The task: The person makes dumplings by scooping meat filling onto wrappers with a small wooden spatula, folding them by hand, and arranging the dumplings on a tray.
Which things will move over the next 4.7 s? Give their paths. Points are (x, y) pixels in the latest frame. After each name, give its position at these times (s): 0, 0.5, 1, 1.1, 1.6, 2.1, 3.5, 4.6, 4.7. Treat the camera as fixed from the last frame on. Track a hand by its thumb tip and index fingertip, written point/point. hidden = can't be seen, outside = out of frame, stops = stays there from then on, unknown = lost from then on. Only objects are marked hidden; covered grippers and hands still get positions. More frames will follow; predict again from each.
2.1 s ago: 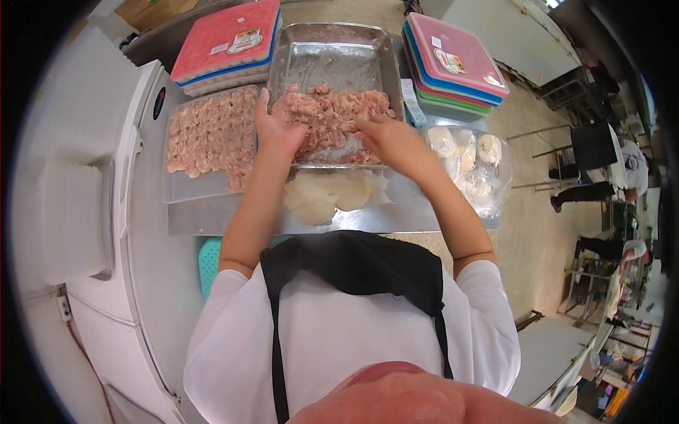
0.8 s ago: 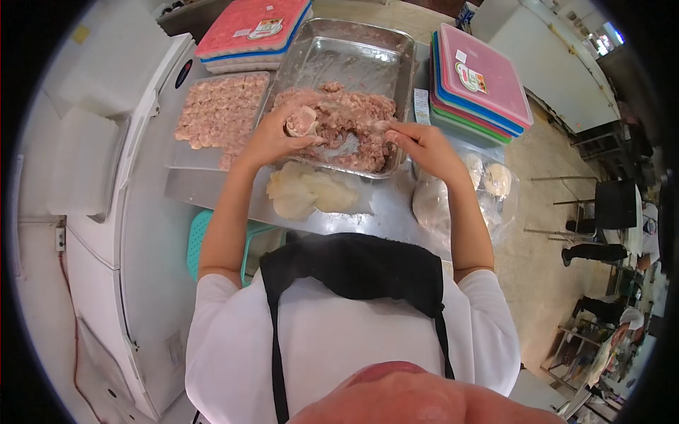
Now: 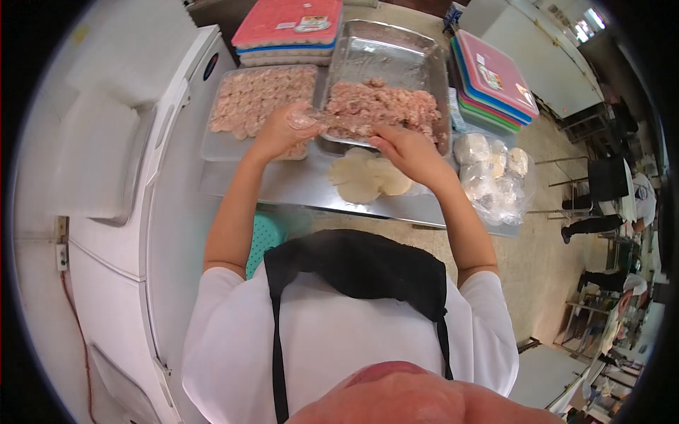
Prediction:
small wooden spatula: (342, 125) (387, 143) (422, 144) (427, 127) hidden hidden (399, 101) (414, 106) (403, 103)
meat dumpling in round wrapper: (302, 120) (216, 134) (222, 135) (223, 135) stops
meat dumpling in round wrapper: hidden hidden hidden hidden hidden (389, 167) (363, 91) (377, 101) (379, 101)
left hand: (323, 131)/(311, 115) (224, 142)/(211, 123) (237, 140)/(230, 119) (252, 136)/(248, 115) (402, 190)/(405, 177) (397, 163)/(394, 161) (335, 65)/(366, 70) (397, 112)/(380, 96) (394, 116)/(375, 96)
right hand: (377, 142)/(376, 131) (392, 169)/(392, 163) (432, 152)/(441, 154) (450, 135)/(461, 139) (443, 133)/(445, 136) (433, 144)/(434, 145) (430, 125)/(430, 112) (442, 119)/(435, 106) (430, 121)/(425, 111)

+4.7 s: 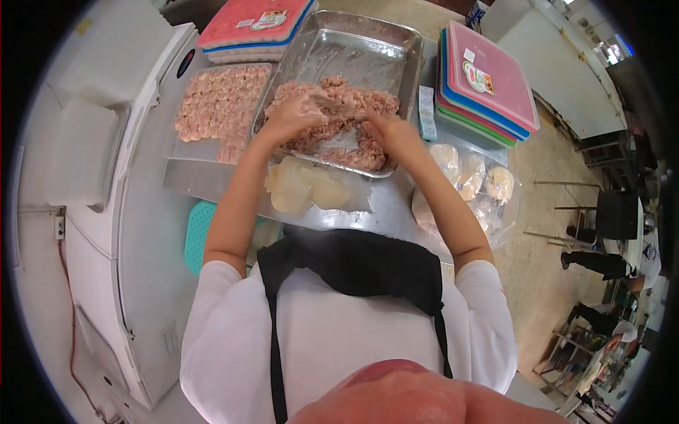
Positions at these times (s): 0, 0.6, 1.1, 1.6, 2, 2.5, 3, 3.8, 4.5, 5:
small wooden spatula: (339, 108) (341, 131) (251, 137) (202, 150) (293, 168) (283, 167) (276, 168) (306, 150) (332, 153) (347, 154)
meat dumpling in round wrapper: (309, 107) (288, 118) (231, 127) (186, 137) (156, 141) (168, 135) (174, 134) hidden hidden hidden
left hand: (320, 125)/(308, 100) (301, 138)/(304, 108) (239, 146)/(245, 124) (192, 155)/(198, 128) (161, 144)/(158, 134) (170, 139)/(166, 131) (174, 141)/(169, 131) (182, 140)/(172, 125) (290, 180)/(296, 167) (321, 187)/(323, 179)
right hand: (371, 129)/(368, 117) (373, 144)/(374, 130) (277, 152)/(281, 132) (211, 171)/(223, 152) (291, 196)/(299, 186) (280, 201)/(288, 190) (272, 200)/(280, 190) (309, 182)/(315, 173) (358, 169)/(362, 170) (361, 155)/(371, 159)

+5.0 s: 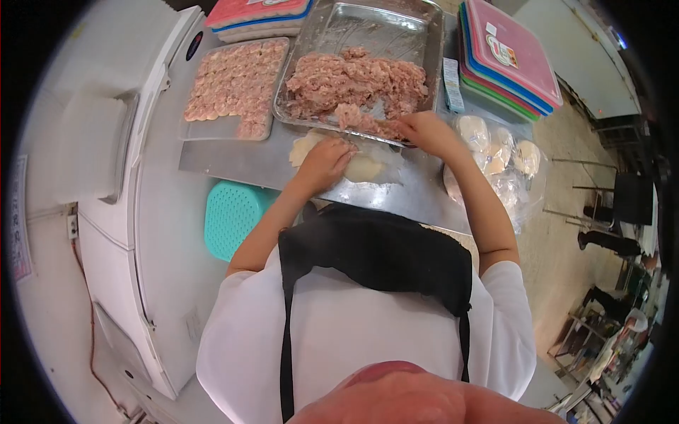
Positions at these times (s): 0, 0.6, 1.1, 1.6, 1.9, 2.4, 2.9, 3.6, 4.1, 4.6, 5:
small wooden spatula: (378, 124) (369, 112) (373, 106) (379, 103) (381, 103) (378, 108) (360, 120) (358, 121) (360, 122) (352, 123) (372, 125)
meat dumpling in round wrapper: (346, 155) (210, 120) (212, 108) (219, 107) (221, 112) (224, 122) hidden hidden hidden (229, 108) (175, 109)
left hand: (352, 158)/(353, 150) (219, 119)/(211, 117) (218, 115)/(212, 102) (223, 117)/(221, 100) (233, 113)/(234, 99) (231, 122)/(223, 101) (236, 123)/(231, 100) (235, 114)/(222, 96) (240, 125)/(235, 107) (231, 99)/(231, 86) (168, 102)/(172, 89)
right hand: (393, 125)/(402, 129) (390, 117)/(391, 118) (386, 113)/(391, 114) (389, 111)/(394, 112) (389, 111)/(394, 112) (396, 113)/(402, 110) (383, 125)/(391, 122) (383, 124)/(392, 125) (382, 123)/(395, 127) (378, 130)/(389, 133) (395, 123)/(406, 130)

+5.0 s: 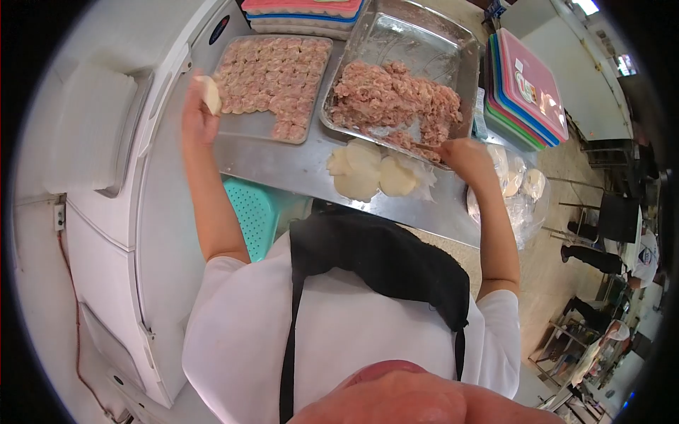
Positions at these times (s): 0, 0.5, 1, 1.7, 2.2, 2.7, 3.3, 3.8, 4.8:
small wooden spatula: (420, 146) (409, 141) (440, 144) (410, 121) (437, 106) (426, 120) (444, 119) (437, 102) (461, 123)
meat dumpling in round wrapper: (210, 95) (264, 113) (277, 89) (327, 88) (411, 94) (387, 92) (407, 95) (394, 86) (420, 108)
left hand: (205, 85)/(208, 72) (267, 113)/(267, 109) (262, 82)/(267, 71) (321, 77)/(331, 71) (393, 60)/(424, 68) (358, 61)/(391, 71) (422, 110)/(430, 71) (412, 104)/(403, 85) (432, 128)/(427, 99)
right hand: (443, 148)/(450, 155) (434, 144)/(442, 149) (454, 146)/(455, 151) (423, 131)/(419, 137) (446, 130)/(438, 128) (446, 146)/(449, 138) (464, 145)/(457, 135) (461, 131)/(460, 113) (486, 148)/(484, 132)

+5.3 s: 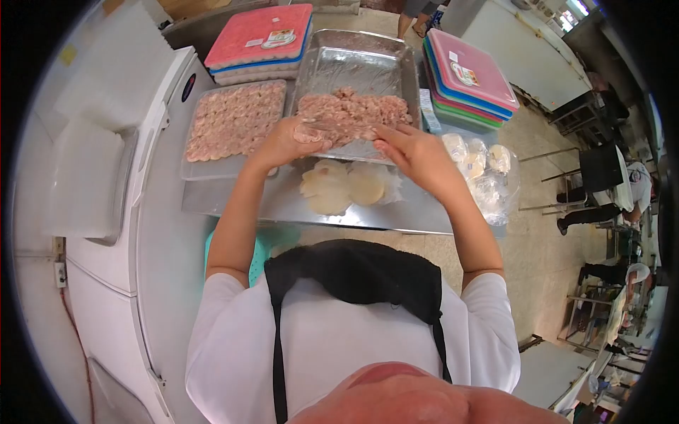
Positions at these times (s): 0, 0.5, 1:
small wooden spatula: (348, 130) (343, 162) (344, 184)
meat dumpling in round wrapper: (308, 132) (219, 156) hidden
left hand: (327, 148)/(322, 129) (223, 169)/(217, 151) (246, 157)/(240, 141)
right hand: (381, 147)/(381, 132) (356, 185)/(359, 172) (352, 218)/(360, 205)

